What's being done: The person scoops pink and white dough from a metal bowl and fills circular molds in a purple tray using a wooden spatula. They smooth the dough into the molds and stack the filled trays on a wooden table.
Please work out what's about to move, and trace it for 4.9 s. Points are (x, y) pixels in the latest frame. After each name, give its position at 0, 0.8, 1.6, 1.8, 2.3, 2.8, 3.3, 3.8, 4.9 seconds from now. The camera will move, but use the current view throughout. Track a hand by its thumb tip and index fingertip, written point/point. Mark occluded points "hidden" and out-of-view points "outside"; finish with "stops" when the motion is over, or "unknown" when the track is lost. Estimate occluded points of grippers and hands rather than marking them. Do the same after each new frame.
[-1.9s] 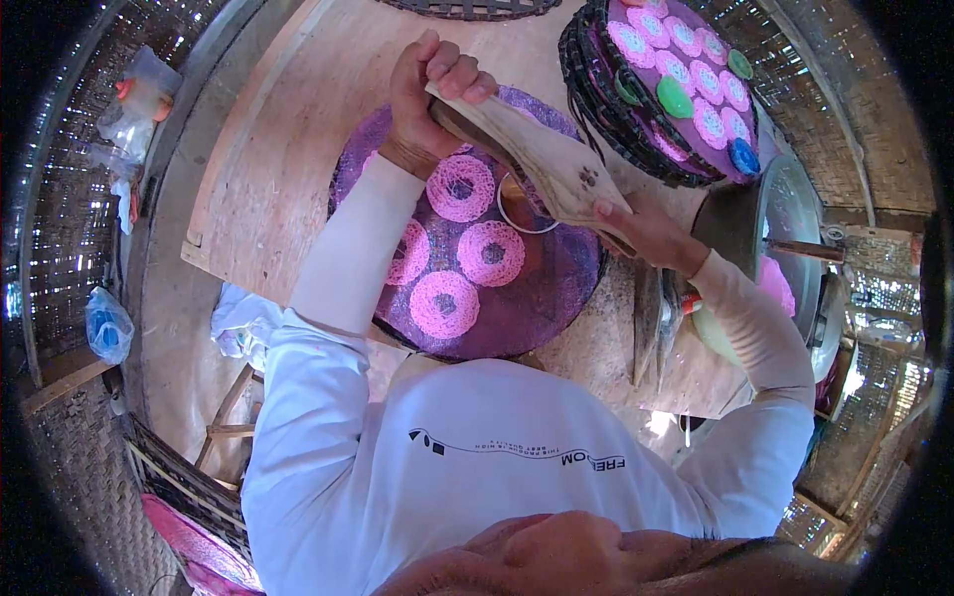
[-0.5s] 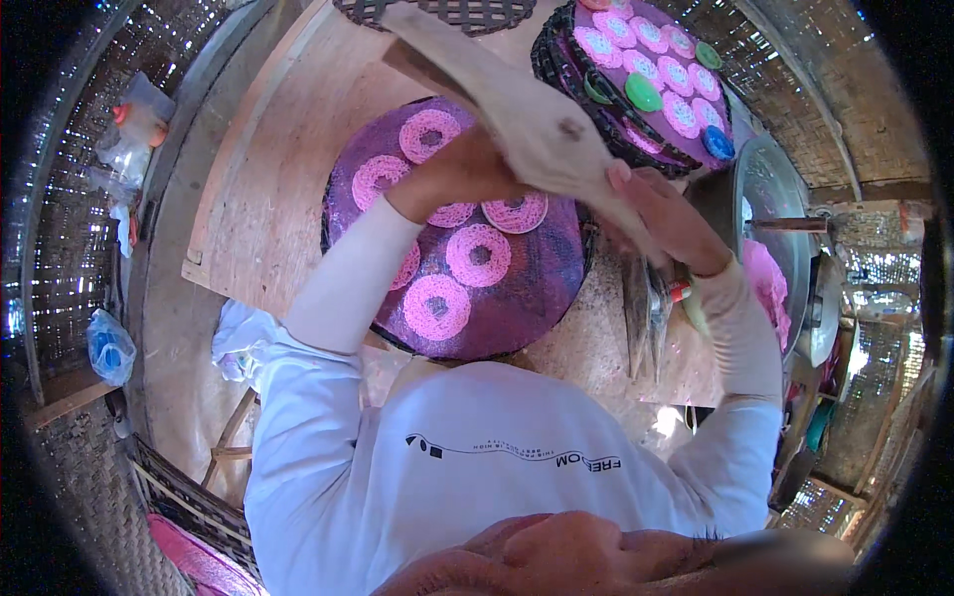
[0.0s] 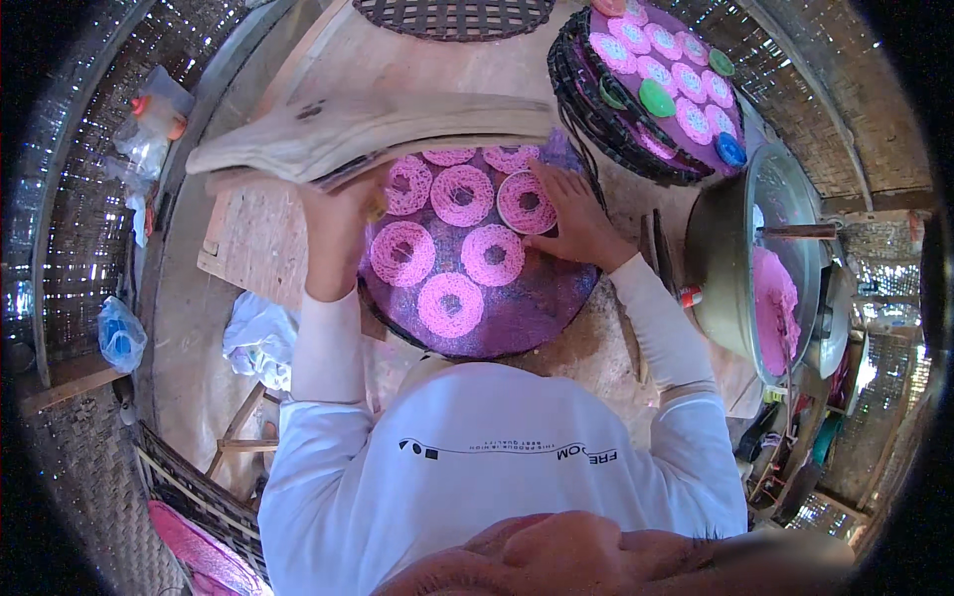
pale wooden press plunger with white piston: (335, 131) (331, 180) (698, 404) (763, 445) (834, 372) (842, 372) (827, 349) (833, 382) (783, 228)
wooden press base with brass nozzle: (335, 176) (331, 232) (602, 403) (665, 375) (755, 410) (791, 447) (762, 423) (831, 402) (772, 259)
white ring mold: (526, 201) (513, 321) hidden hidden hidden hidden (566, 355) stops
spatula coated in pink dough: (787, 365) (787, 365) (787, 365) (787, 365) (790, 353) (793, 342) (855, 378) (844, 376) (833, 382)
left hand: (389, 169)/(375, 148) (379, 207)/(362, 180) (631, 395)/(653, 373) (641, 408)/(654, 378) (765, 409)/(783, 385) (808, 402)/(827, 404) (786, 380)/(819, 373) (861, 384)/(856, 339) (776, 258)/(797, 234)
right hand: (528, 239)/(536, 159) (517, 343)/(537, 268) (738, 330)/(774, 295) (744, 444)/(783, 426) (859, 378)/(859, 373) (790, 347)/(789, 347) (847, 385)/(855, 367) (839, 376)/(845, 363) (818, 379)/(829, 360)

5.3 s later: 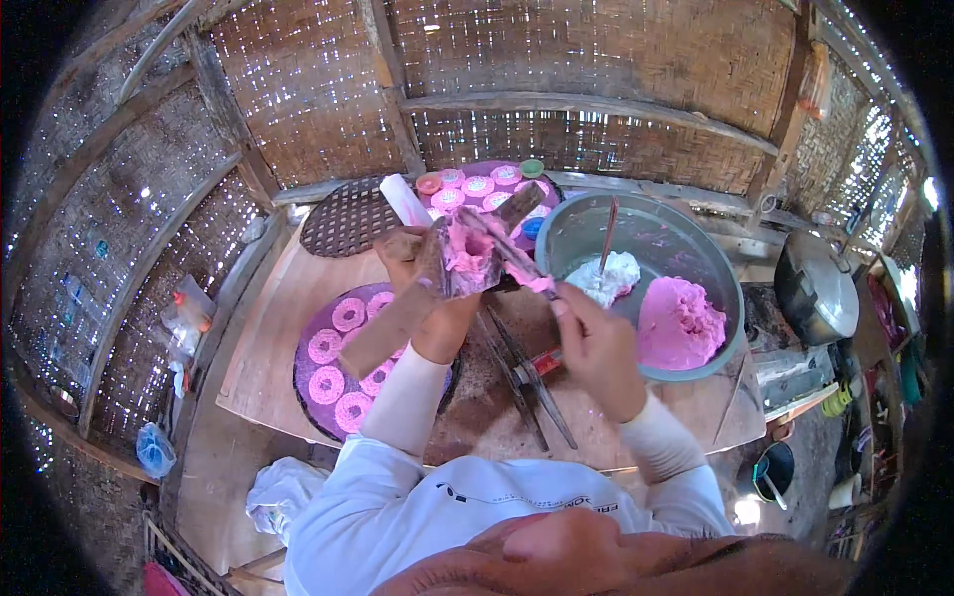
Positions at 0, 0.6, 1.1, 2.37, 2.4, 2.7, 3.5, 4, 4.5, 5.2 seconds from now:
pale wooden press plunger with white piston: (413, 231) (406, 229) (405, 227) (397, 225) (396, 226) (403, 220) (434, 220) (388, 206) (453, 320) (406, 328)
wooden press base with brass nozzle: (462, 256) (446, 258) (449, 250) (446, 236) (444, 238) (454, 242) (482, 284) (437, 239) (327, 274) (324, 350)
spatula coated in pink dough: (529, 271) (521, 326) (492, 258) (520, 310) (511, 310) (515, 288) (547, 287) (633, 299) (696, 304) (720, 310)
left hand: (467, 238)/(434, 233) (449, 247)/(428, 231) (429, 237)/(432, 217) (412, 235)/(420, 215) (416, 237)/(419, 219) (421, 227)/(429, 216) (475, 247)/(447, 234) (437, 253)/(433, 225) (350, 286)/(364, 267) (351, 359)/(338, 331)
right hand: (565, 313)/(563, 291) (558, 355)/(536, 369) (517, 326)/(516, 275) (561, 341)/(545, 307) (561, 341)/(544, 308) (553, 329)/(541, 298) (578, 304)/(558, 277) (683, 326)/(666, 300) (616, 305)/(608, 293) (380, 345)/(424, 261)

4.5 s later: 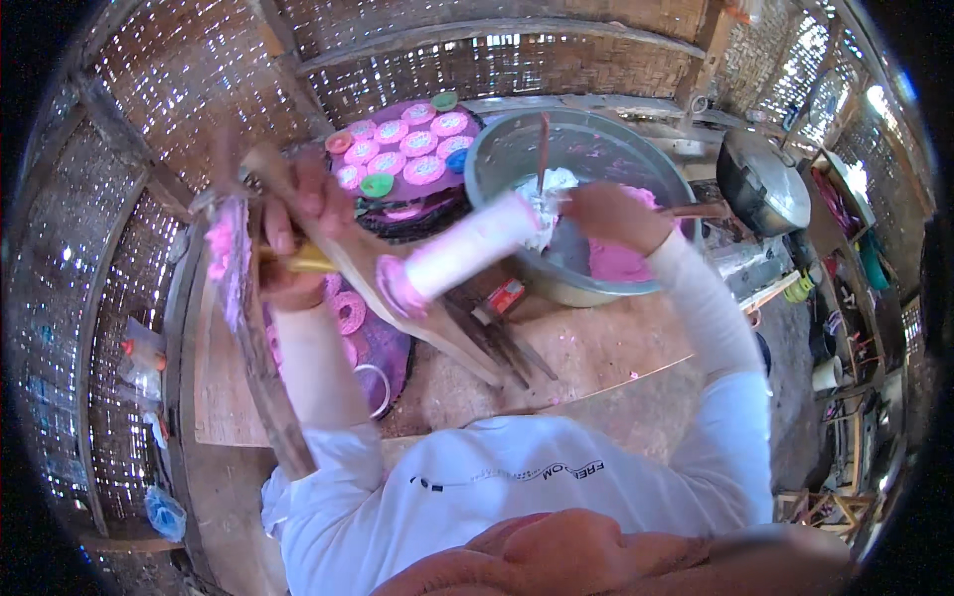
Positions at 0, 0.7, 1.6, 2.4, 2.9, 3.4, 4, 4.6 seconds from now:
pale wooden press plunger with white piston: (395, 286) (346, 306) (362, 286) (373, 276) (246, 347) (271, 369) (280, 356) (279, 370)
wooden press base with brass nozzle: (238, 276) (273, 351) (335, 324) (349, 298) (251, 381) (274, 394) (283, 380) (280, 393)
spatula coated in pink dough: (656, 212) (680, 217) stops
left hand: (266, 281)/(278, 253) (302, 351)/(280, 326) (275, 375)/(240, 367) (259, 372)/(250, 371) (154, 362)/(166, 318) (194, 380)/(206, 383) (215, 370)/(225, 378) (209, 383)/(218, 371)
right hand: (571, 224)/(559, 213) (323, 334)/(348, 224) (388, 360)/(377, 357) (388, 337)/(389, 334) (290, 335)/(316, 361) (314, 355)/(341, 371) (303, 350)/(351, 345) (305, 359)/(352, 357)

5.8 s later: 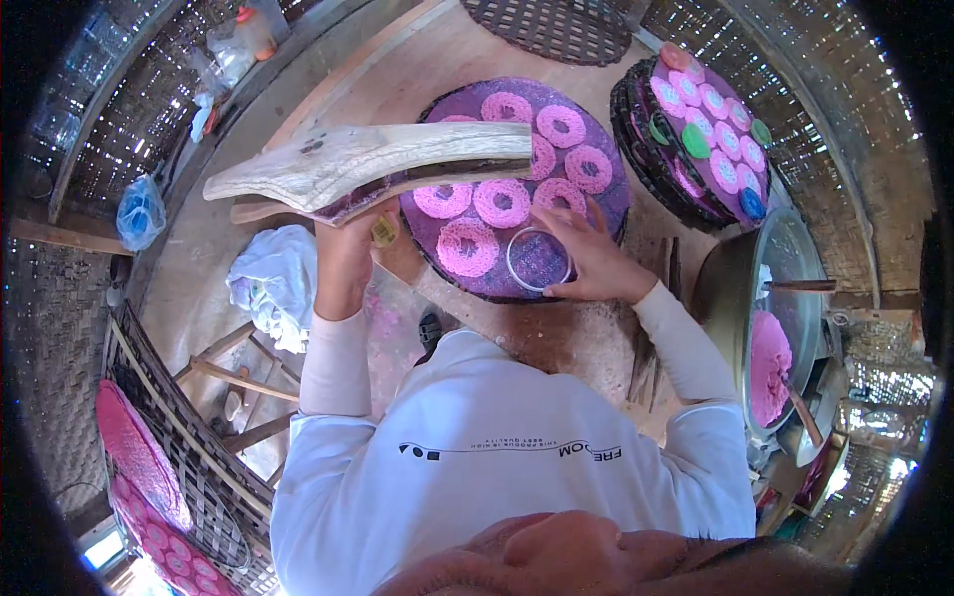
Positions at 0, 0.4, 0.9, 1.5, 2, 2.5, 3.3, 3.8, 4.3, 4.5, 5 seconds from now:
pale wooden press plunger with white piston: (343, 161) (447, 184) (652, 261) (800, 387) (769, 248) (772, 252) (738, 203) (663, 192) (788, 239) (769, 210) (748, 168)
wooden press base with brass nozzle: (350, 206) (346, 221) (579, 223) (589, 335) (666, 364) (732, 355) (706, 310) (609, 261) (772, 284) (756, 257) (739, 220)
spatula coated in pink dough: (799, 410) (799, 410) (799, 410) (794, 393) (791, 381) (809, 355) (778, 365) (749, 399) (805, 367) (796, 360) (789, 346)
left hand: (390, 198)/(380, 178) (476, 212)/(465, 172) (569, 251)/(610, 205) (593, 372)/(625, 344) (735, 333)/(729, 204) (767, 322)/(760, 260) (738, 281)/(712, 208) (635, 227)/(630, 199) (801, 305)/(792, 231) (769, 298)/(784, 248) (742, 234)/(746, 209)
right hand: (550, 289)/(537, 203) (619, 210)/(623, 151) (684, 148)/(694, 126) (854, 411)/(853, 410) (793, 379)/(795, 380) (814, 360)/(813, 361) (753, 366)/(756, 372) (751, 399)/(752, 400) (806, 394)/(799, 378) (797, 387)/(799, 367) (778, 378)/(787, 372)

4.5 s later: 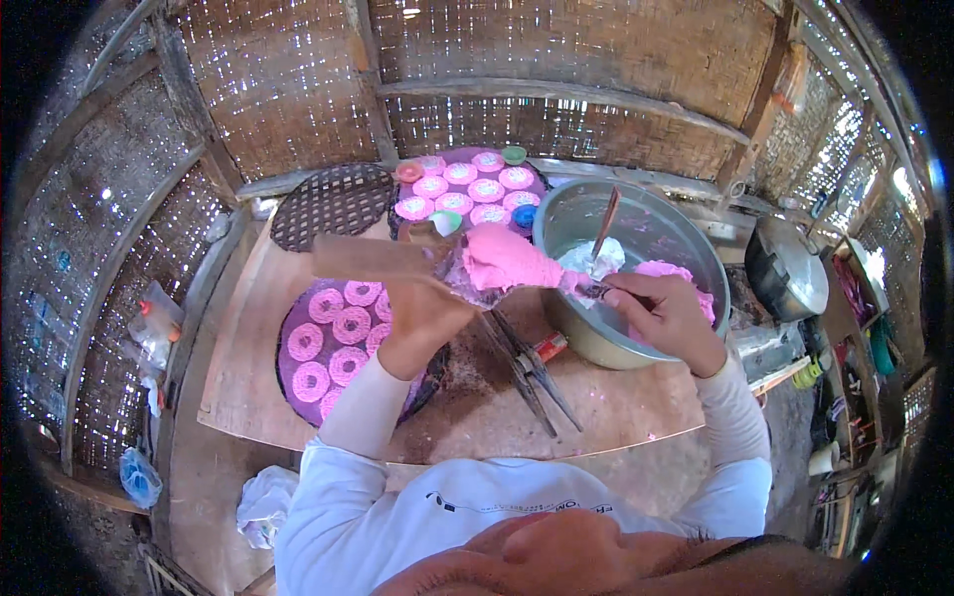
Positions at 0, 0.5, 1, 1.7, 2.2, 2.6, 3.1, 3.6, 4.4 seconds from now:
pale wooden press plunger with white piston: (429, 234) (413, 221) (423, 210) (479, 264) (462, 348) (435, 305) (321, 323) (344, 346) (310, 335)
wooden press base with brass nozzle: (455, 268) (441, 256) (462, 248) (355, 245) (362, 258) (329, 337) (322, 368) (367, 381) (309, 365)
spatula coated in pink dough: (581, 285) (522, 291) (540, 292) (704, 302) (718, 315) stops
left hand: (499, 278)/(478, 237) (459, 260)/(444, 243) (398, 221)/(446, 199) (356, 249)/(343, 227) (379, 258)/(401, 225) (385, 351)/(361, 313) (359, 390)/(348, 369) (399, 412)/(391, 386) (241, 329)/(261, 290)
right hand: (613, 298)/(606, 283) (557, 317)/(564, 304) (560, 317)/(564, 303) (714, 303)/(720, 304) (499, 317)/(429, 358) (450, 305)/(477, 244) (353, 381)/(356, 279) (374, 396)/(363, 313) (399, 321)/(405, 353)

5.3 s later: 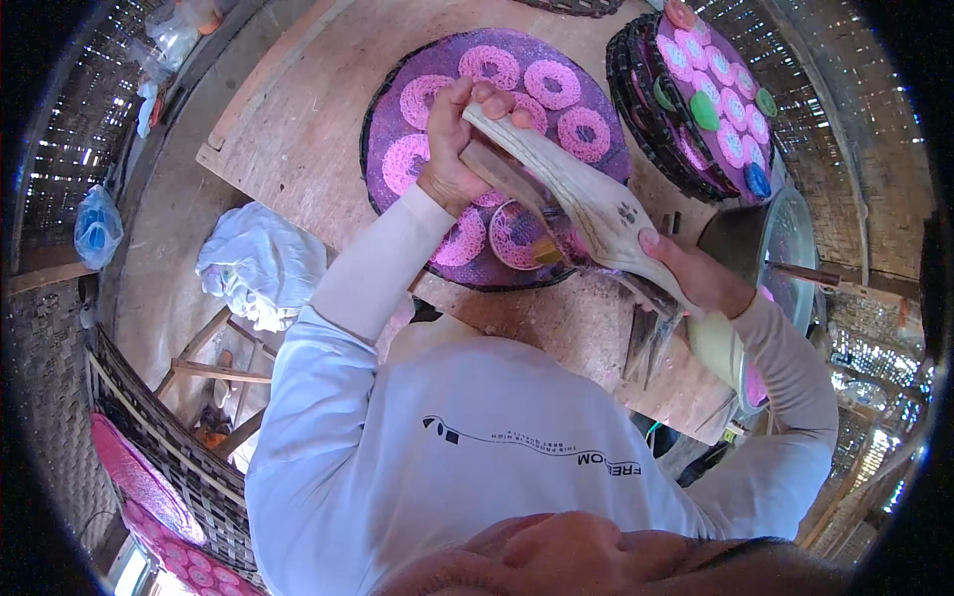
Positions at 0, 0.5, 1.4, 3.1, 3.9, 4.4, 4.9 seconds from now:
pale wooden press plunger with white piston: (584, 201) (544, 190) (390, 13) (268, 64) stops
wooden press base with brass nozzle: (549, 223) (506, 204) (363, 72) (274, 94) stops
white ring mold: (523, 235) (523, 235) (524, 233) (584, 336) stops
dark wooden dough press: (651, 320) (651, 320) (651, 320) (641, 253) (549, 212) (541, 189) (541, 157)
left hand: (455, 78)/(468, 100) (403, 60)/(411, 91) (398, 80)/(389, 58) (564, 57)/(576, 9) (454, 89)/(466, 122) (441, 67)/(462, 99) (575, 250)/(599, 168)
right hand: (643, 230)/(613, 259) (586, 230)/(602, 263) (542, 253)/(551, 181) (644, 330)/(650, 282) (603, 220)/(591, 276) (600, 216)/(595, 267) (672, 241)/(690, 210)

